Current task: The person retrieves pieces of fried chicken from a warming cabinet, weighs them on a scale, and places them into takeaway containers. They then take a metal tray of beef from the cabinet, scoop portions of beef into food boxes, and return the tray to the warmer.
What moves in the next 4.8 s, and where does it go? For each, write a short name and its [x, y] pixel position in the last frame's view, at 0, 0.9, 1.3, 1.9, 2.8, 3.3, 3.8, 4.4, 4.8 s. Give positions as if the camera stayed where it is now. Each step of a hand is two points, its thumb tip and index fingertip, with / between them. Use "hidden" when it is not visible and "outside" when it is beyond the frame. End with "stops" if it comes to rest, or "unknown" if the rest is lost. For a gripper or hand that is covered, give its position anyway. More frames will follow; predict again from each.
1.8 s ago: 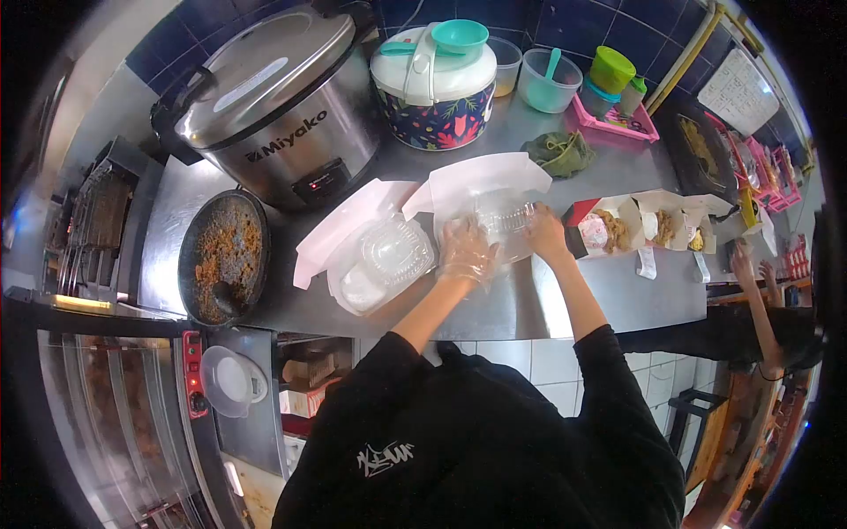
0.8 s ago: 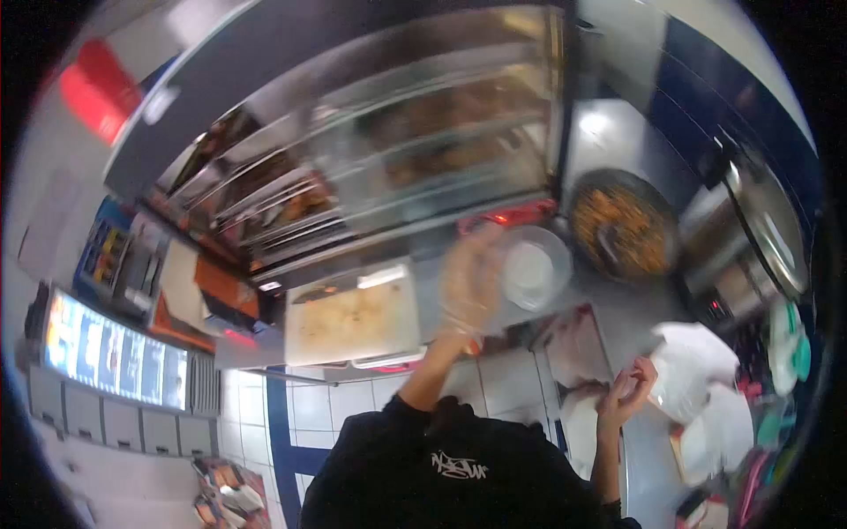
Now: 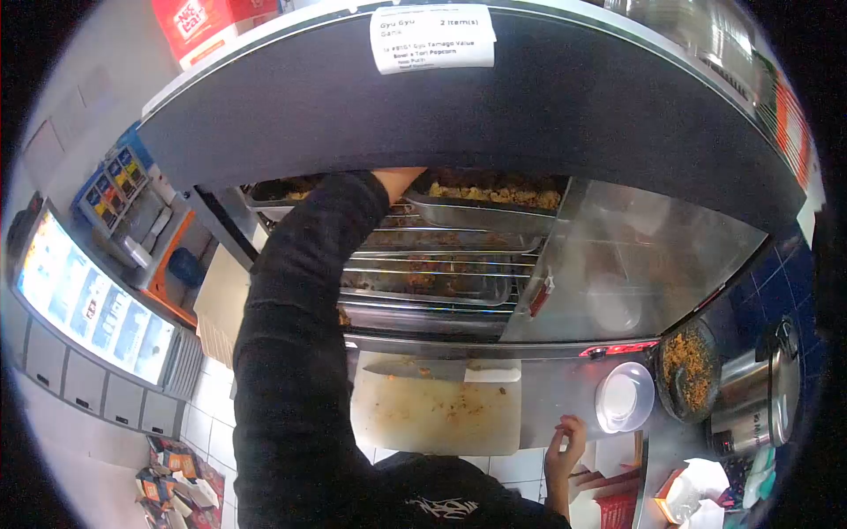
handful of fried chicken strips: hidden hidden [477, 174] [436, 213] [354, 252] [432, 287] [408, 308] [392, 281] [661, 401]
left hand: [460, 102]/[465, 99] [484, 141]/[482, 110] [479, 195]/[458, 167] [468, 202]/[442, 193] [348, 241]/[352, 228] [411, 271]/[421, 250] [417, 298]/[403, 282] [419, 273]/[401, 249] [648, 391]/[671, 374]
right hand: [562, 427]/[564, 418] [577, 435]/[576, 431] [566, 449]/[563, 447] [571, 471]/[567, 469] [567, 486]/[564, 482] [551, 457]/[545, 454] [561, 481]/[559, 478] [572, 484]/[570, 483] [611, 511]/[612, 508]

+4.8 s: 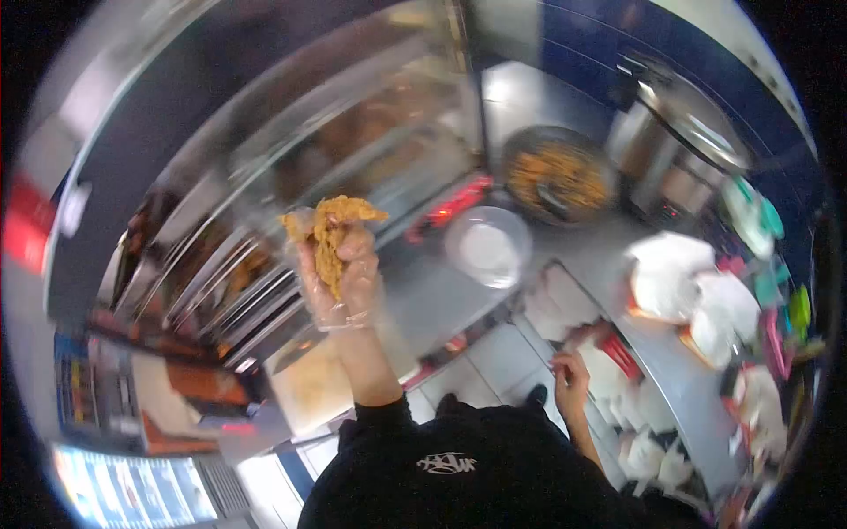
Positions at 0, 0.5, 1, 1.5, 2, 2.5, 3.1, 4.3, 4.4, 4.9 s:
handful of fried chicken strips: [331, 235] [701, 334] [719, 331] [721, 324] [727, 332] [719, 332] stops
left hand: [290, 241]/[313, 208] [714, 318]/[712, 323] [733, 320]/[727, 325] [728, 325]/[726, 315] [736, 343]/[732, 331] [728, 326]/[732, 318] [731, 334]/[733, 329] [304, 323]/[290, 309] [224, 327]/[207, 315] [142, 242]/[144, 242]
right hand: [559, 362]/[554, 359] [671, 413]/[673, 407] [678, 442]/[683, 436] [680, 441]/[684, 435] [680, 444]/[684, 437] [676, 448]/[681, 441] [676, 439]/[681, 432] [422, 301]/[408, 300] [362, 317]/[346, 315] [344, 375]/[334, 371]

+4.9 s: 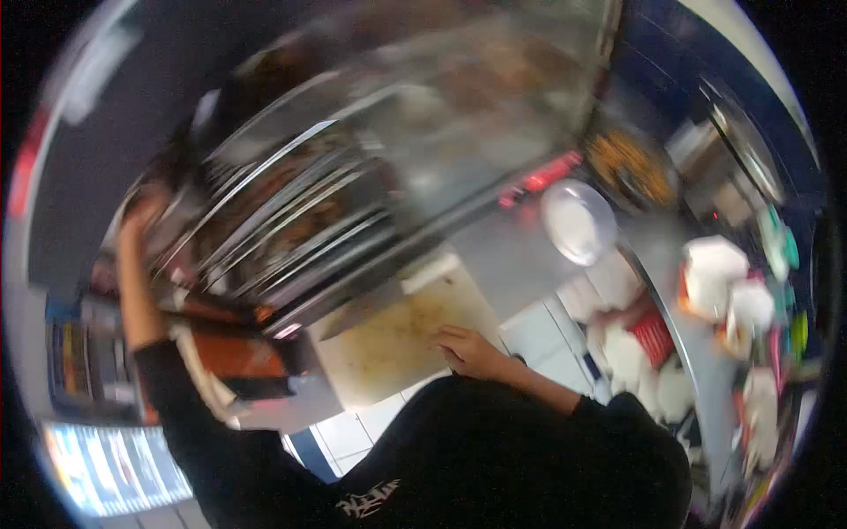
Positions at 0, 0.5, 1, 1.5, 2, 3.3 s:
portion of fried chicken pieces: hidden hidden hidden hidden [155, 190] [292, 221]
left hand: [169, 172]/[169, 174] [138, 184]/[139, 189] [139, 209]/[143, 212] [165, 156]/[170, 165] [153, 192]/[141, 177] [297, 229]/[288, 218]
right hand: [444, 347]/[432, 342] [527, 330]/[521, 324] [568, 314]/[565, 308] [554, 302]/[549, 302] [542, 296]/[535, 297] [546, 304]/[541, 304]

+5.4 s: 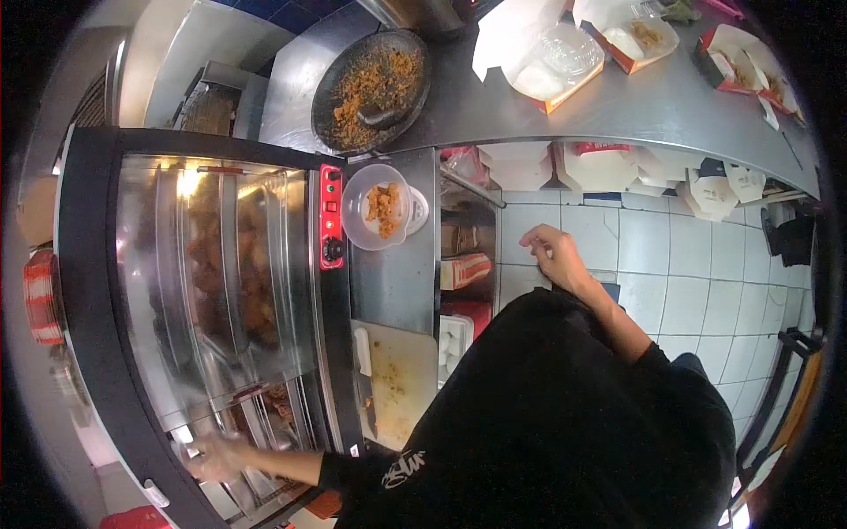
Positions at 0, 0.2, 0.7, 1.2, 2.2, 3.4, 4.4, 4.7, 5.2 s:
handful of fried chicken pieces: hidden hidden hidden hidden [253, 491] [366, 214] hidden hidden hidden
left hand: [187, 430]/[184, 438] [214, 469]/[208, 479] [219, 479]/[216, 488] [215, 478]/[213, 486] [246, 472]/[232, 475] [199, 458]/[193, 463] [228, 499]/[232, 499] [232, 495]/[234, 500] [219, 480]/[218, 486]
right hand: [537, 241]/[528, 237] [515, 247]/[506, 246] [500, 254]/[490, 252] [402, 204]/[407, 185] [527, 221]/[528, 212] [533, 229]/[532, 225] [489, 248]/[486, 246] [488, 248]/[487, 247] [483, 247]/[480, 245]

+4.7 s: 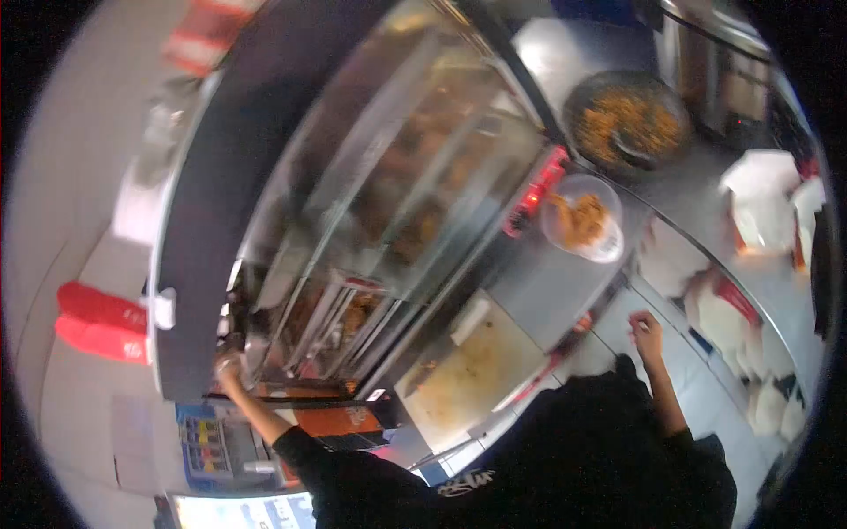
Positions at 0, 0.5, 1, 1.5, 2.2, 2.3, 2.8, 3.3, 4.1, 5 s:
sliding glass cabinet door: [397, 165] [397, 165] [397, 165] [397, 165] [397, 165] [397, 165] [397, 165] [397, 165] [378, 185] [318, 311]
handful of fried chicken pieces: hidden [233, 345] [232, 359] [376, 281] [521, 181] [482, 184] [484, 193] hidden hidden hidden
left hand: [228, 350]/[226, 355] [240, 336]/[230, 339] [235, 348]/[219, 348] [379, 281]/[353, 285] [545, 178]/[520, 165] [509, 175]/[479, 166] [503, 191]/[476, 180] [578, 205]/[564, 182] [380, 262]/[332, 270] [215, 197]/[145, 206]
right hand: [632, 317]/[631, 316] [630, 314]/[628, 310] [633, 311]/[631, 308] [643, 318]/[642, 315] [678, 340]/[677, 337] [677, 337]/[675, 334] [670, 333]/[668, 330] [671, 330]/[670, 328] [580, 310]/[578, 302] [153, 60]/[168, 28]

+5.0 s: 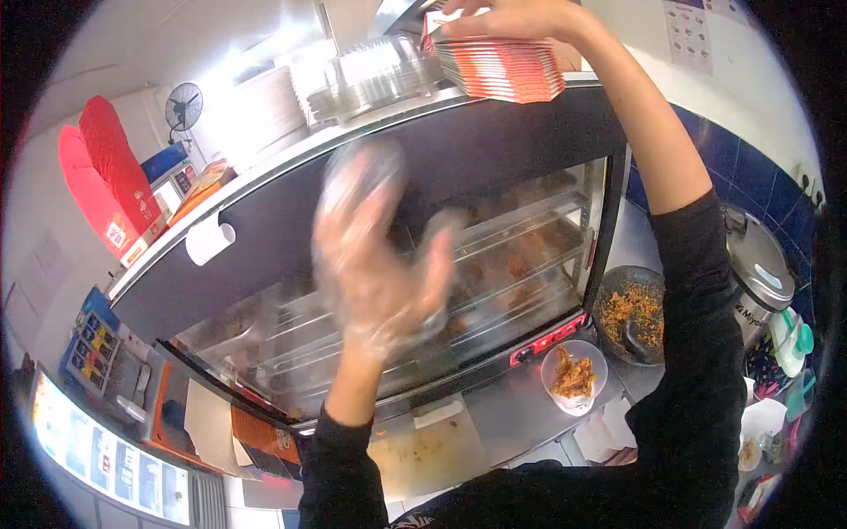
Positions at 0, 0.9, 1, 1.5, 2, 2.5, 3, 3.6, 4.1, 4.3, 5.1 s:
clear plastic bowl: [573, 373] [573, 372] [573, 372] [573, 371] [569, 394] [557, 395] [559, 391] [563, 395] [600, 380] [580, 377] [580, 375]
orange, green and white paper food box: [492, 37] [681, 225] [624, 368] [502, 423] [521, 402] [505, 401] [508, 413] stops
portion of fried chicken pieces: [573, 377] [573, 376] [573, 376] [573, 376] [563, 404] [539, 407] [533, 410] [532, 415] [528, 424] stops
left hand: [434, 223]/[388, 167] [589, 327]/[585, 281] [584, 402]/[576, 357] [491, 429]/[486, 425] [522, 419]/[521, 410] [515, 419]/[502, 414] [514, 415]/[494, 397] [521, 399]/[506, 381] [527, 407]/[516, 391] [524, 399]/[517, 385] [518, 394]/[511, 384]
right hand: [455, 28]/[466, 9] [804, 324]/[804, 304] [724, 384]/[719, 375] [596, 383]/[597, 381] [593, 419]/[604, 395] [584, 417]/[594, 391] [579, 422]/[585, 397] [583, 429]/[588, 408] [613, 404]/[629, 387] [597, 394]/[603, 384] [549, 434]/[559, 423]

